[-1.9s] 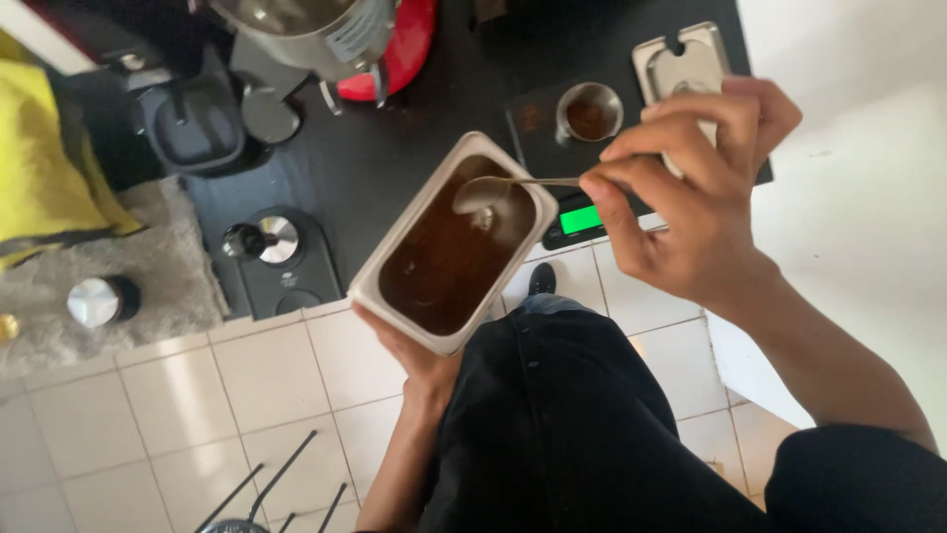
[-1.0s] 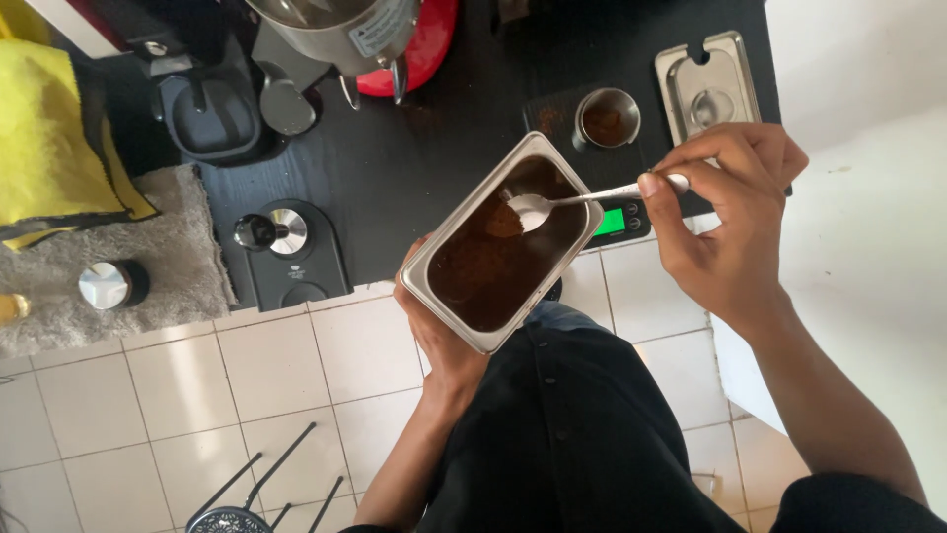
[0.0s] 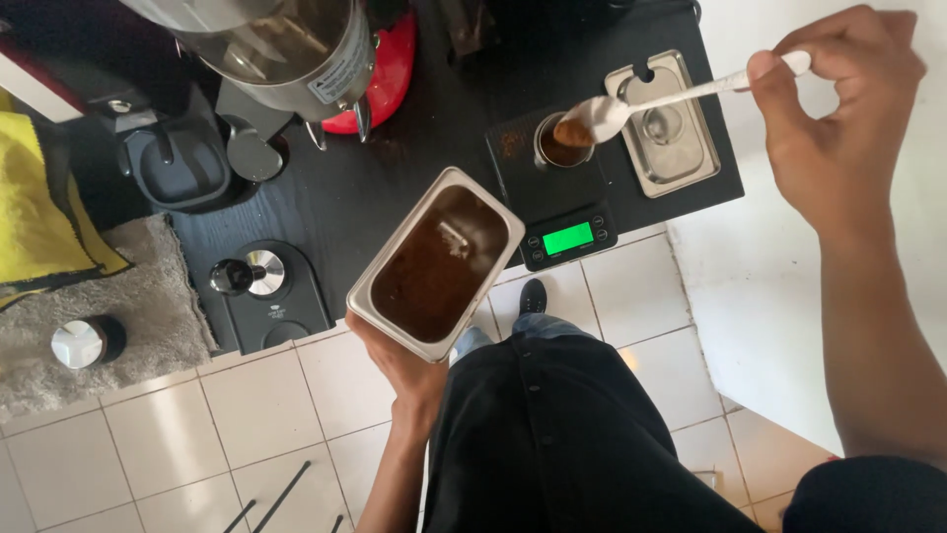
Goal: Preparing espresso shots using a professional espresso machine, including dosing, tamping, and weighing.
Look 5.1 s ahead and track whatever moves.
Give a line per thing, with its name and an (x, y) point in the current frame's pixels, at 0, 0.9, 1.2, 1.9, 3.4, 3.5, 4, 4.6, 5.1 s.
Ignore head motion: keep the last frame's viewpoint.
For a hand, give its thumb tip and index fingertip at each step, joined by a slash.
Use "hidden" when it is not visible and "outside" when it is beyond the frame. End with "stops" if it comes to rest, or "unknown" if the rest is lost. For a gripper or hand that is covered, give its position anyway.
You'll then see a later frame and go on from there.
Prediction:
rectangular steel container of coffee grounds: (436, 264) (434, 268) (436, 265) (450, 246) (433, 243) (424, 249) (405, 258) (450, 262) (432, 268)
metal spoon: (678, 96) (539, 199) (476, 211) (520, 172) (639, 110) (671, 96) (636, 101) (518, 199) (482, 231)
left hand: (451, 305)/(368, 285) (447, 306)/(368, 280) (442, 299)/(366, 277) (466, 282)/(370, 253) (455, 285)/(364, 264) (444, 286)/(356, 270) (431, 295)/(344, 281) (473, 302)/(369, 272) (451, 312)/(358, 287)
right hand: (760, 58)/(765, 76) (609, 186)/(618, 204) (496, 204)/(497, 213) (554, 139)/(577, 159) (711, 72)/(718, 91) (745, 59)/(754, 75) (682, 78)/(689, 103) (569, 192)/(575, 209) (498, 236)/(513, 210)

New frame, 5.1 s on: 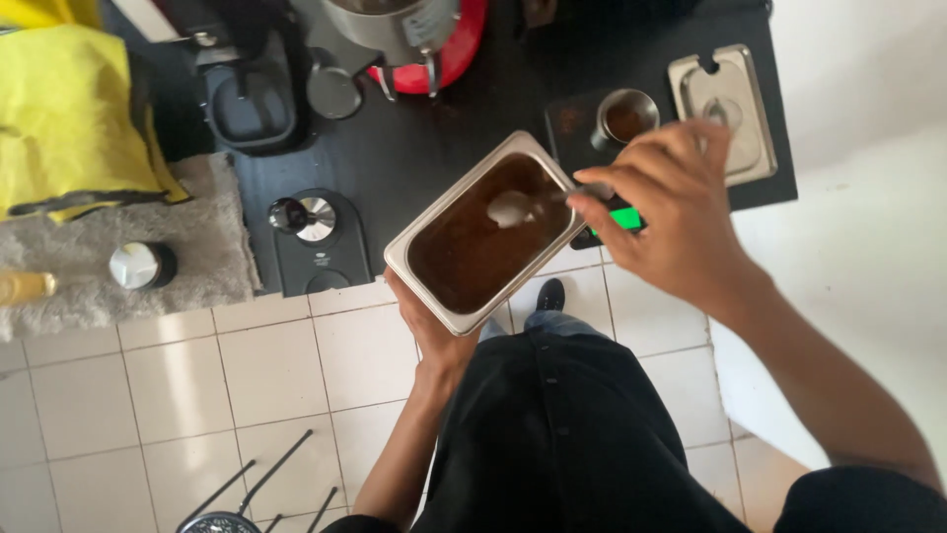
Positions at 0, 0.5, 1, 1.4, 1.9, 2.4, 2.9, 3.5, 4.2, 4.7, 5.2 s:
rectangular steel container of coffee grounds: (487, 232) (461, 255) (484, 172) stops
metal spoon: (547, 200) (485, 242) (491, 202) (491, 202) hidden hidden hidden hidden hidden hidden hidden
portafilter with black handle: hidden hidden hidden hidden outside outside outside (262, 472) (555, 488) (603, 500) (597, 490)
left hand: (496, 279)/(414, 239) (488, 292)/(401, 250) (466, 269)/(403, 242) (301, 373)/(254, 374) (273, 438)/(256, 432) (291, 488)/(293, 486) outside outside (507, 239)/(485, 212) (531, 147)/(523, 124) (517, 244)/(510, 211)
right hand: (570, 203)/(586, 181) (510, 256)/(515, 185) (567, 239)/(623, 178) (415, 398)/(388, 350) outside outside outside (233, 526)/(251, 522) (521, 518)/(521, 516) (567, 526)/(565, 522) (574, 514)/(564, 511)

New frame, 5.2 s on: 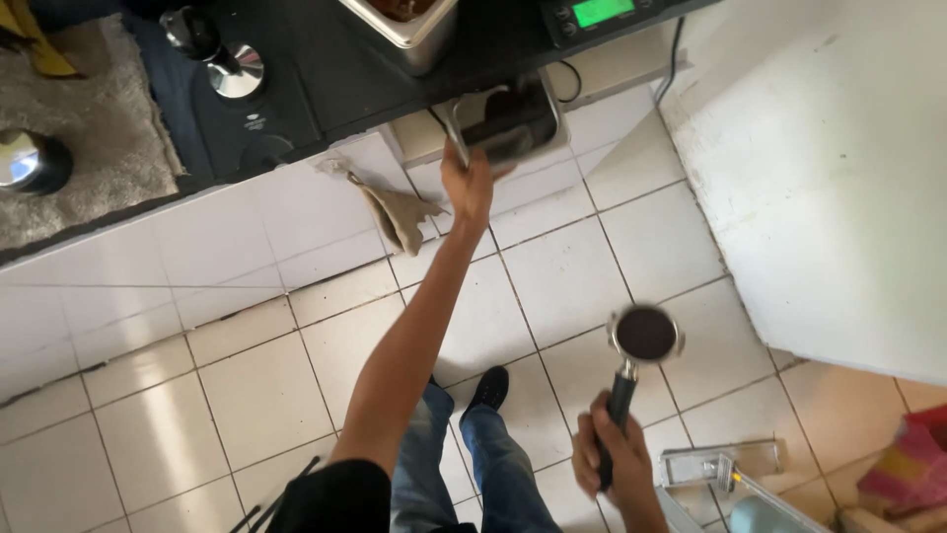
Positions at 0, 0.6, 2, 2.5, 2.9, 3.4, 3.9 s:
portafilter with black handle: (626, 378) (555, 285) (510, 293) (440, 278) (436, 292) (461, 285) (403, 317)
steel knock box: (506, 121) (538, 262) hidden hidden hidden hidden hidden
beige cloth: (398, 215) (398, 215) (398, 215) (389, 240) (396, 237) (396, 212) (372, 210)
left hand: (476, 158)/(462, 126) (506, 304)/(501, 261) (418, 246)/(392, 237) (404, 267)/(420, 266) (400, 262)/(423, 265) (387, 239)/(403, 253) (413, 324)/(428, 335)
right hand: (606, 412)/(595, 416) (553, 330)/(573, 334) (514, 319)/(500, 342) (442, 299)/(447, 325) (433, 308)/(445, 333) (470, 297)/(470, 326) (419, 319)/(413, 358)

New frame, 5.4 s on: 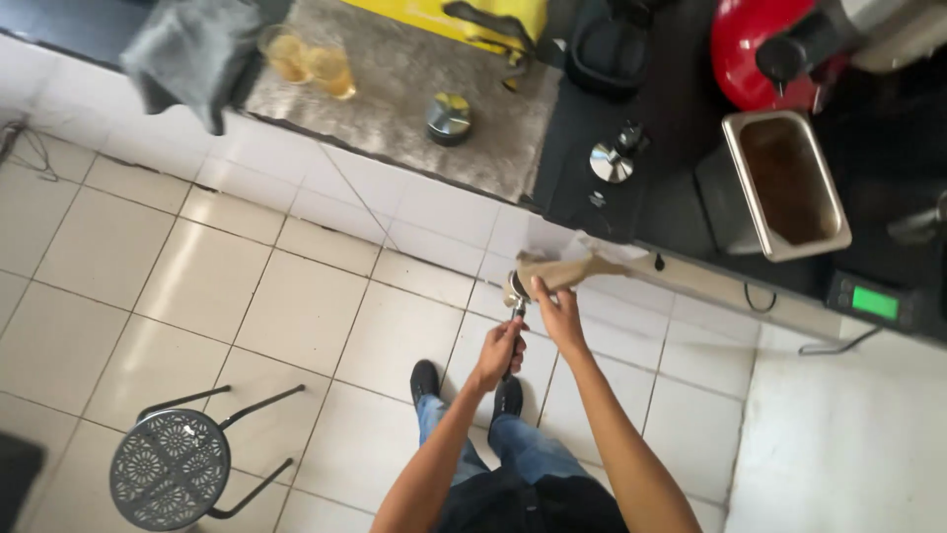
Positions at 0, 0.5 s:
portafilter with black handle: (519, 312) (495, 311)
beige cloth: (559, 272) (463, 313)
left hand: (515, 316)/(524, 329) (494, 316)/(498, 342)
right hand: (533, 277)/(536, 287) (449, 216)/(439, 171)

